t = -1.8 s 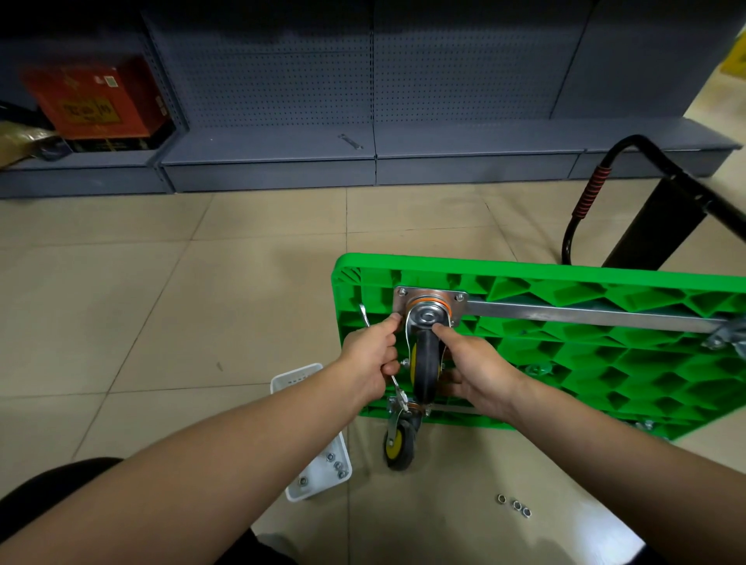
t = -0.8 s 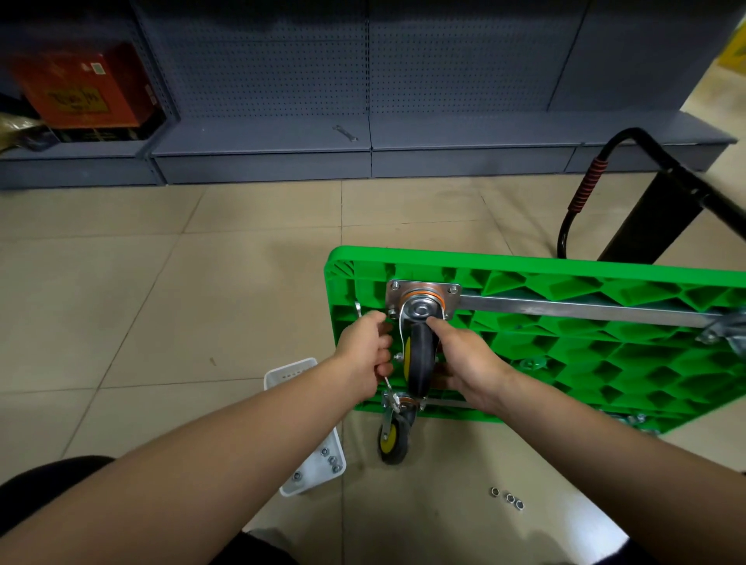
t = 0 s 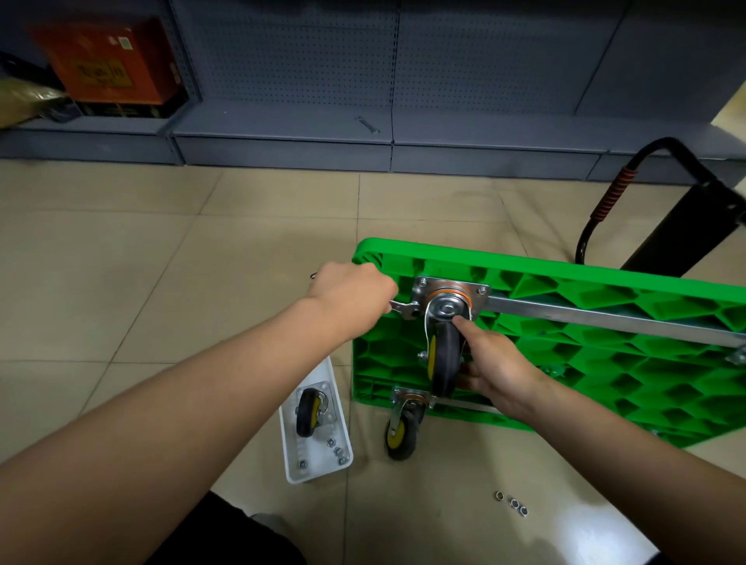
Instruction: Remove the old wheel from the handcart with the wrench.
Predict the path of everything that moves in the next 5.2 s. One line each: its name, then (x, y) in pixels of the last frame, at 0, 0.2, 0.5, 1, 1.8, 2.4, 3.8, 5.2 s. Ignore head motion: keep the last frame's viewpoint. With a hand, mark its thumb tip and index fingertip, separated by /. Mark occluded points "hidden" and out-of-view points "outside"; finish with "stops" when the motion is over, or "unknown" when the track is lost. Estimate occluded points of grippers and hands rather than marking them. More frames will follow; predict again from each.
silver open-ended wrench: (364, 295) (364, 292) (364, 292) (368, 296) (402, 374) (404, 356) (398, 350) (397, 353)
left hand: (384, 298)/(375, 301) (373, 294)/(370, 295) (384, 291)/(370, 287) (378, 296)/(379, 306) (407, 347)/(415, 363) (424, 304)/(426, 320) (416, 313)/(415, 316) (421, 308)/(417, 319)

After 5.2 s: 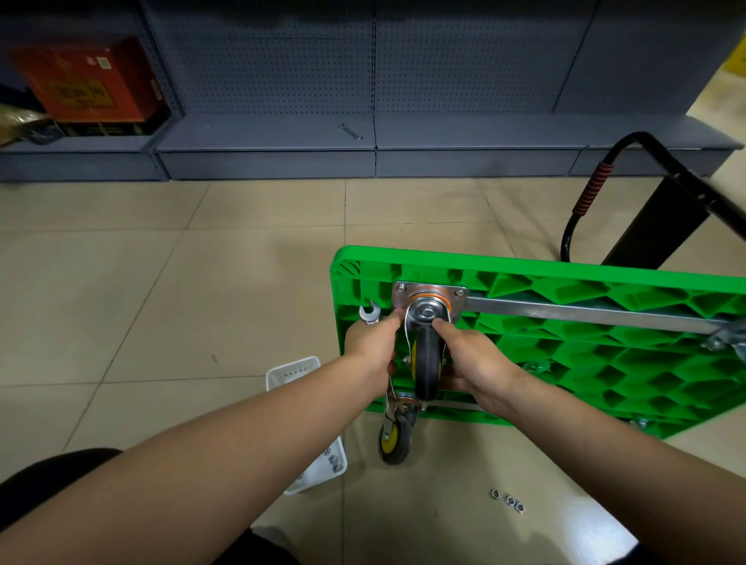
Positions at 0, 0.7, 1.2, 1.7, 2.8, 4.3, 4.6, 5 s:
silver open-ended wrench: (381, 358) (382, 363) (382, 360) (382, 362) (379, 361) (384, 379) (423, 390) (479, 427)
worn black and yellow caster wheel: (428, 344) (428, 343) (428, 343) (427, 343) (428, 344) (457, 382) (514, 417) (571, 485)
small steel hex nut: (399, 312) (399, 311) (397, 314) (399, 312) (400, 312) hidden hidden (507, 489)
left hand: (404, 311)/(400, 323) (404, 309)/(401, 326) (397, 312)/(399, 325) (404, 311)/(405, 320) (404, 310)/(399, 321) (414, 346)/(402, 353) (460, 376)/(450, 379) (514, 431)/(502, 427)
right hand: (433, 320)/(417, 338) (434, 320)/(419, 336) (432, 319)/(419, 338) (433, 320)/(419, 338) (433, 321)/(418, 339) (458, 352)/(449, 378) (517, 392)/(504, 411) (580, 466)/(568, 481)

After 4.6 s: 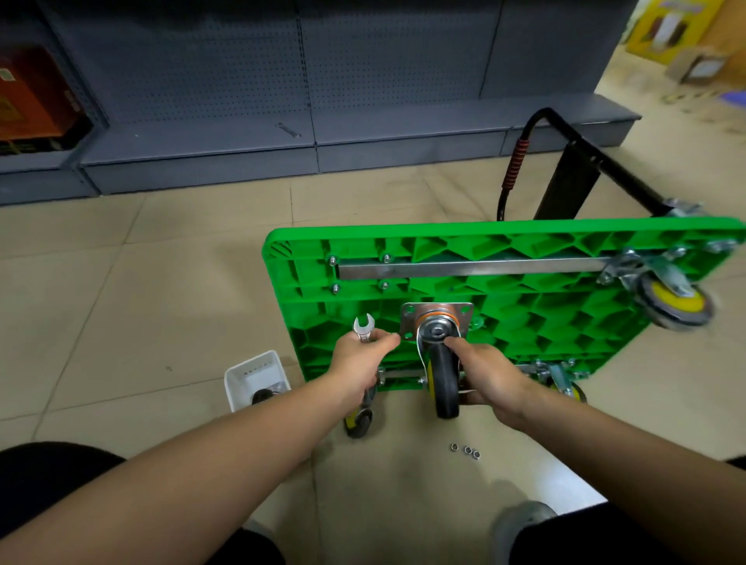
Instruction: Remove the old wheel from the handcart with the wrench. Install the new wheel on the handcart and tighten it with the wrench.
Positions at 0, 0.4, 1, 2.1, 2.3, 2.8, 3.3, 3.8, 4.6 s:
silver open-ended wrench: (365, 355) (425, 384) (430, 429) (408, 390) (391, 366) (366, 314) (470, 221) (468, 196) (470, 193)
worn black and yellow caster wheel: (441, 361) (505, 416) (515, 460) (498, 453) stops
green handcart with black handle: (478, 311) (478, 311) (478, 311) (478, 311) (478, 311) (478, 311) (488, 305) (488, 302) (453, 279)
left hand: (397, 337)/(388, 342) (456, 383)/(445, 381) (452, 432)/(454, 428) (428, 376)/(430, 391) (410, 341)/(414, 355) (374, 291)/(372, 303) (318, 248)/(320, 230) (318, 249)/(319, 228) (331, 233)/(325, 256)
right hand: (444, 341)/(436, 361) (511, 400)/(502, 416) (521, 441)/(516, 462) (451, 394)/(449, 408) (407, 383)/(398, 379) (359, 316)/(354, 331) (454, 226)/(442, 232) (459, 201)/(438, 200) (467, 178)/(442, 182)

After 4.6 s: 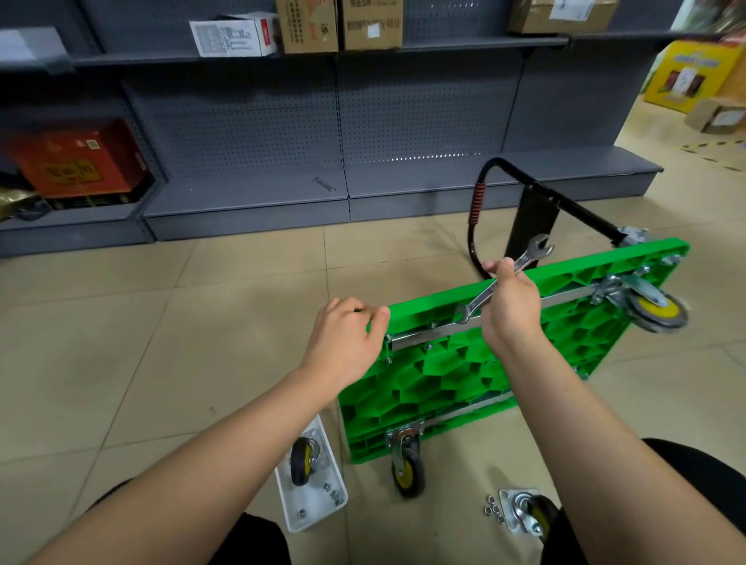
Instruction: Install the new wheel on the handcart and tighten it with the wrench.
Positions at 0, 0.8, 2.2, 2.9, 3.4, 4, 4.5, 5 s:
silver open-ended wrench: (506, 277) (481, 263) (442, 288) (445, 289) (445, 289) (430, 268) (290, 301) (304, 445)
green handcart with black handle: (490, 347) (439, 321) (413, 337) stops
left hand: (384, 310)/(374, 324) (377, 307)/(398, 354) (411, 390)/(407, 341) (408, 412)/(401, 368) (410, 403)/(406, 361) (383, 383)/(384, 363) (272, 372)/(278, 374) (276, 459)/(288, 462)
right hand: (503, 262)/(481, 267) (479, 248)/(472, 257) (430, 272)/(429, 288) (434, 274)/(433, 290) (434, 274)/(436, 292) (415, 257)/(416, 282) (272, 297)/(275, 309) (280, 456)/(300, 460)

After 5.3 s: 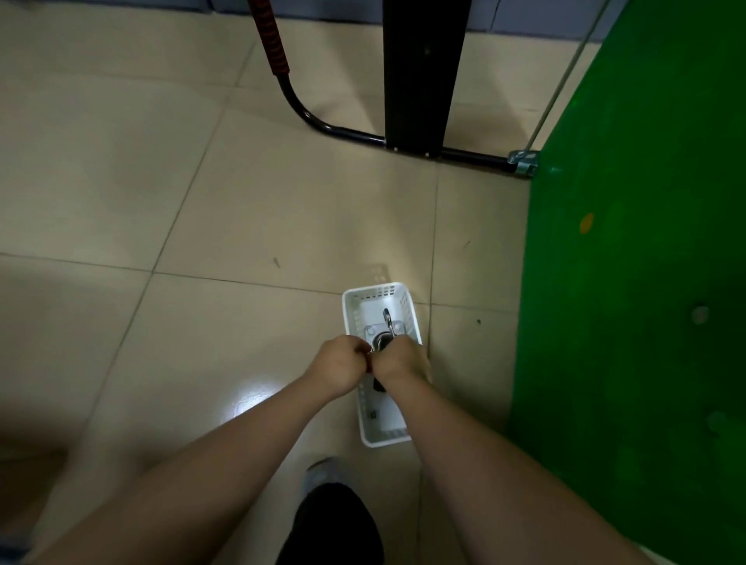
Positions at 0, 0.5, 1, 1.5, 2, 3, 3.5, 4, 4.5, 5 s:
silver open-ended wrench: (394, 344) (445, 307) (493, 354) (468, 367) (486, 289) outside outside hidden outside outside
shiny black and yellow caster wheel: (382, 358) (416, 320) (462, 356) (451, 371) (454, 310) outside outside outside outside outside
small steel hex nut: (408, 394) (408, 394) (403, 392) (390, 385) (410, 293) hidden hidden hidden hidden outside
left hand: (360, 360)/(372, 367) (370, 359)/(387, 361) (402, 395)/(404, 386) (385, 388)/(389, 375) (405, 294)/(410, 291) outside outside outside outside outside/(728, 280)
right hand: (386, 341)/(389, 352) (421, 306)/(428, 320) (473, 346)/(478, 365) (438, 383)/(462, 385) (457, 284)/(462, 306) outside outside unknown

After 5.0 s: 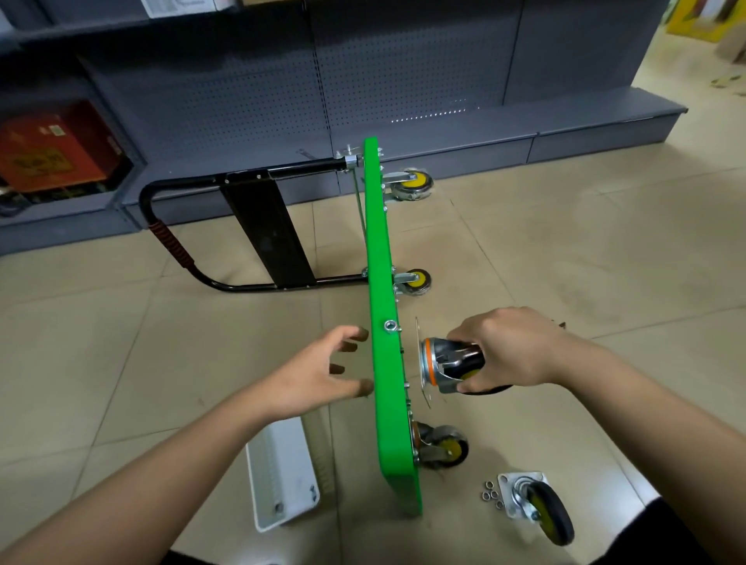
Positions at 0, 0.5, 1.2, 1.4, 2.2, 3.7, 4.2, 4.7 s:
silver open-ended wrench: (539, 334) (521, 336) (514, 340) stops
shiny black and yellow caster wheel: (459, 363) (445, 365) (439, 366) stops
left hand: (377, 386)/(370, 336) (388, 384)/(383, 331) (383, 385)/(381, 328) (383, 385)/(380, 328) (391, 413)/(380, 331) (387, 398)/(375, 336) (374, 360)/(377, 334) (380, 387)/(382, 334)
right hand: (460, 386)/(470, 357) (445, 387)/(446, 355) (437, 387)/(436, 357) (435, 388)/(433, 359) (433, 391)/(434, 360) stops

